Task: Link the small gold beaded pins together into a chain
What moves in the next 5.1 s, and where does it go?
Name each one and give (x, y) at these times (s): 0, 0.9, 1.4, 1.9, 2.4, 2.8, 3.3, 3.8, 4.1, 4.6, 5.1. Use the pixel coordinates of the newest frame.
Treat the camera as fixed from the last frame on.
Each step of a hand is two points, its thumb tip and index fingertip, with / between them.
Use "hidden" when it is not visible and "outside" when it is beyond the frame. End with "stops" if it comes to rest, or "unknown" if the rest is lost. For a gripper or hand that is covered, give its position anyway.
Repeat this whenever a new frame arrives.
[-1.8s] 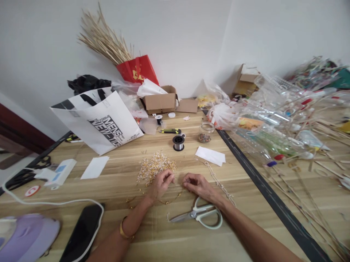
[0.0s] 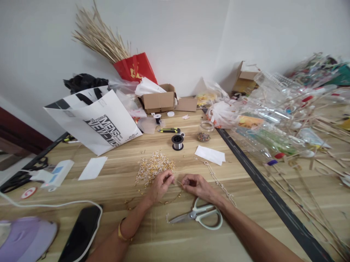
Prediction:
left hand: (175, 176)/(174, 183) (176, 176)/(174, 183) (175, 176)/(174, 184) (179, 180)/(177, 186) (182, 182)/(180, 187) (181, 182)/(180, 187) (169, 171)/(169, 176) (166, 170)/(166, 175) (167, 171)/(167, 175) (166, 176)/(168, 176) (167, 178)/(167, 183)
right hand: (183, 188)/(183, 189) (184, 180)/(185, 188) (184, 178)/(186, 188) (183, 182)/(184, 188) (181, 188)/(183, 190) (182, 186)/(185, 190) (182, 185)/(185, 188) (183, 179)/(186, 183) stops

